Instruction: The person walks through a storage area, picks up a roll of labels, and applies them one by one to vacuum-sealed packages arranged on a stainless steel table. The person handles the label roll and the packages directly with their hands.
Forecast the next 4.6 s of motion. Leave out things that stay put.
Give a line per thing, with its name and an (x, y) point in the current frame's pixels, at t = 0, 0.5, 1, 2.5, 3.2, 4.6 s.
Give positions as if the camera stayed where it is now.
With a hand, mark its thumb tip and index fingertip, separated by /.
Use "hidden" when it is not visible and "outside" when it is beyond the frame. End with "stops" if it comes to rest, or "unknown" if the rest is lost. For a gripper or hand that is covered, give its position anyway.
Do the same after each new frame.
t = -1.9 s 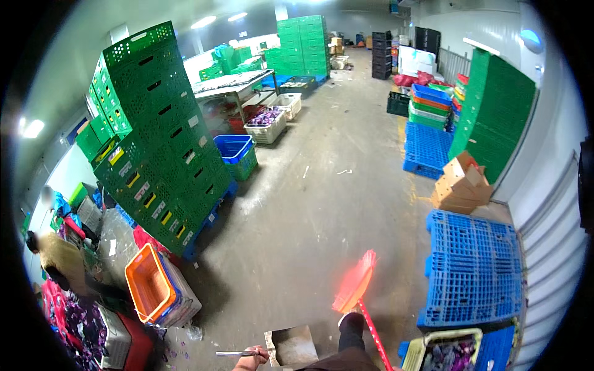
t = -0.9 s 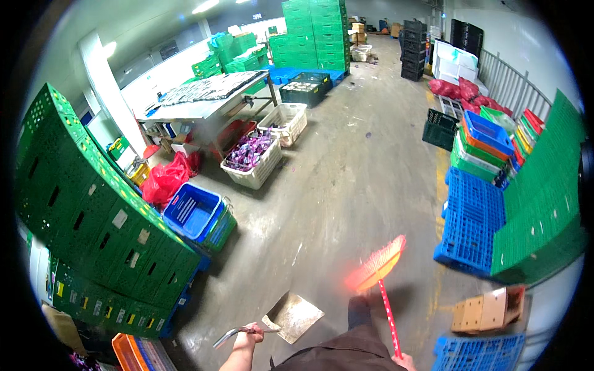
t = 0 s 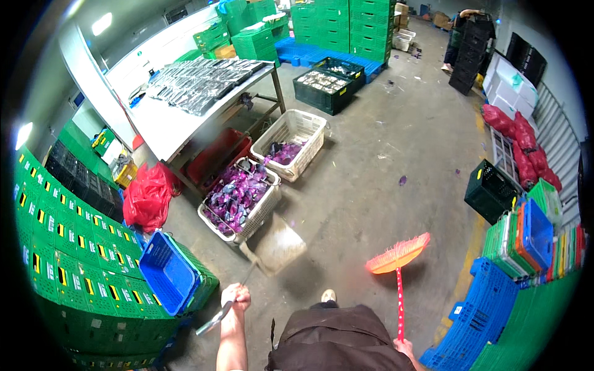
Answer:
red broom with orange head: (399, 270) (381, 174) (360, 130) (357, 131) (311, 105) (242, 74)
long-handled metal dustpan: (273, 247) (256, 92) (268, 74) hidden hidden hidden
left hand: (235, 282)/(230, 292) (235, 129)/(234, 135) (262, 98)/(261, 100) (246, 120)/(250, 118) (305, 112)/(309, 111) (243, 80)/(244, 78)
right hand: (394, 341)/(395, 341) (387, 221)/(388, 221) (376, 149)/(378, 149) (374, 117)/(378, 120) (351, 84)/(352, 86) (261, 57)/(262, 57)

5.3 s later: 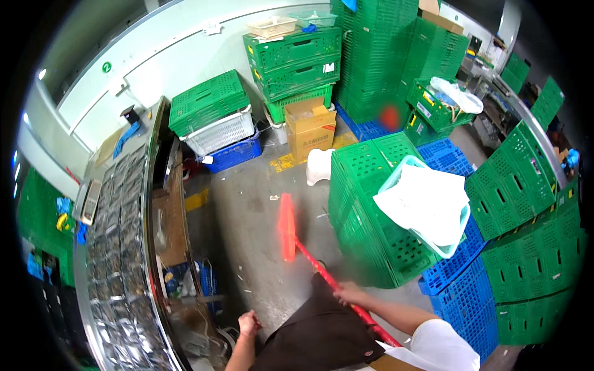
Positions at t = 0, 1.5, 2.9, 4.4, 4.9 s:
red broom with orange head: (298, 243) (344, 137) (341, 124) stops
left hand: (252, 312)/(254, 318) (232, 165)/(231, 165) (244, 144)/(246, 147) unknown
right hand: (333, 295)/(334, 294) (349, 86)/(345, 89) (365, 39)/(367, 41) (325, 48)/(326, 50) (320, 49)/(320, 53)

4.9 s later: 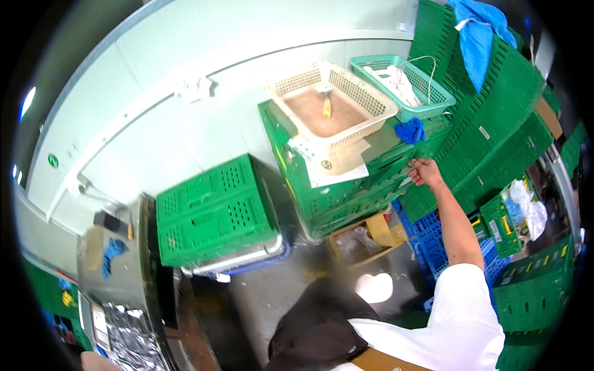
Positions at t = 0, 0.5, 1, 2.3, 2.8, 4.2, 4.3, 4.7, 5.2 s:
right hand: (411, 160)/(407, 165) (404, 174)/(409, 178) (306, 330)/(302, 327) outside outside outside outside outside outside

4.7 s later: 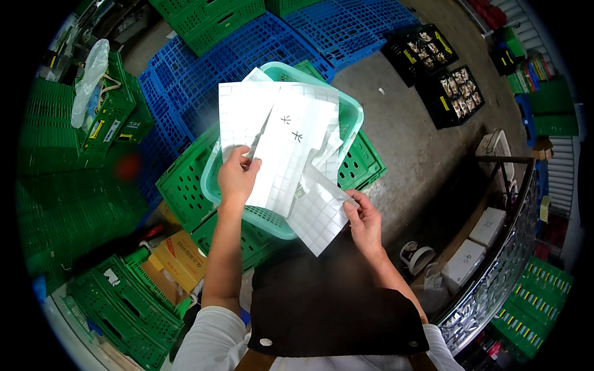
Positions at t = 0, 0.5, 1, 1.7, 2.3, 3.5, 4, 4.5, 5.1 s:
bunch of white gridded paper sheets: (285, 154) (287, 149) (282, 156) (287, 162) (259, 169) (253, 151) (224, 172) (210, 194) (203, 200)
left hand: (257, 164)/(249, 151) (251, 172)/(253, 156) (261, 156)/(259, 153) (253, 159)/(254, 152) (192, 189)/(196, 179) (183, 158)/(191, 151) (162, 182)/(166, 173) (161, 215)/(162, 204) (164, 218)/(165, 208)
right hand: (346, 204)/(344, 194) (350, 197)/(347, 189) (354, 197)/(349, 190) (354, 168)/(342, 167) (350, 139)/(347, 133) (315, 149)/(310, 145) (276, 175)/(275, 170) (254, 195)/(256, 187) (285, 151)/(284, 142)

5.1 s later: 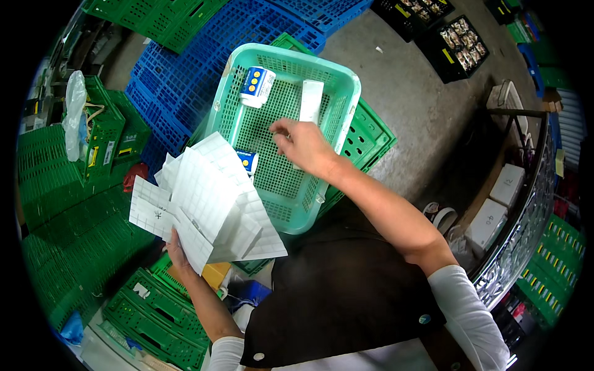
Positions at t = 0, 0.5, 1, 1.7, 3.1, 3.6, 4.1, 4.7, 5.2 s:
bunch of white gridded paper sheets: (208, 202) (208, 199) (211, 189) (210, 187) (274, 169) (265, 178) stops
small white bottle with blue and yellow label: (246, 163) (245, 159) (297, 131) (298, 142) (425, 263) (379, 300) (342, 311) (308, 323) (266, 289)
left hand: (173, 229)/(173, 218) (174, 226)/(174, 215) (175, 213)/(177, 203) (173, 216)/(177, 205) (255, 214)/(230, 202) (371, 288)/(373, 280) (335, 301)/(336, 294) (303, 310)/(308, 304) (276, 287)/(264, 255)
right hand: (277, 141)/(275, 130) (254, 170)/(248, 152) (297, 148)/(304, 121) (300, 152)/(298, 125) (420, 264)/(420, 244) (374, 306)/(380, 293) (333, 317)/(348, 307) (306, 330)/(319, 324) (350, 174)/(354, 160)

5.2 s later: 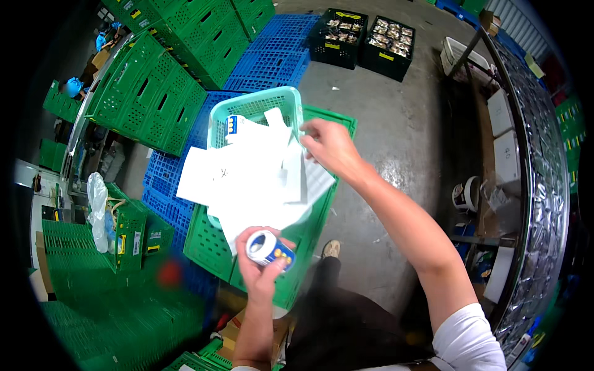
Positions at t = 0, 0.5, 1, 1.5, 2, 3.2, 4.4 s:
small white bottle with blue and yellow label: (269, 251) (244, 149) (269, 116) hidden hidden hidden hidden
folded white strip of labels: (278, 127) (273, 114) (380, 119) (459, 292) (461, 348) (490, 344) outside
left hand: (285, 258)/(264, 227) (255, 153)/(242, 134) (272, 121)/(262, 104) (451, 300)/(447, 297) (461, 351)/(457, 350) (498, 343)/(495, 346) outside
right hand: (307, 140)/(309, 134) (279, 114)/(280, 113) (403, 125)/(401, 123) (485, 288)/(479, 285) (456, 360)/(450, 358) (479, 353)/(476, 349) unknown

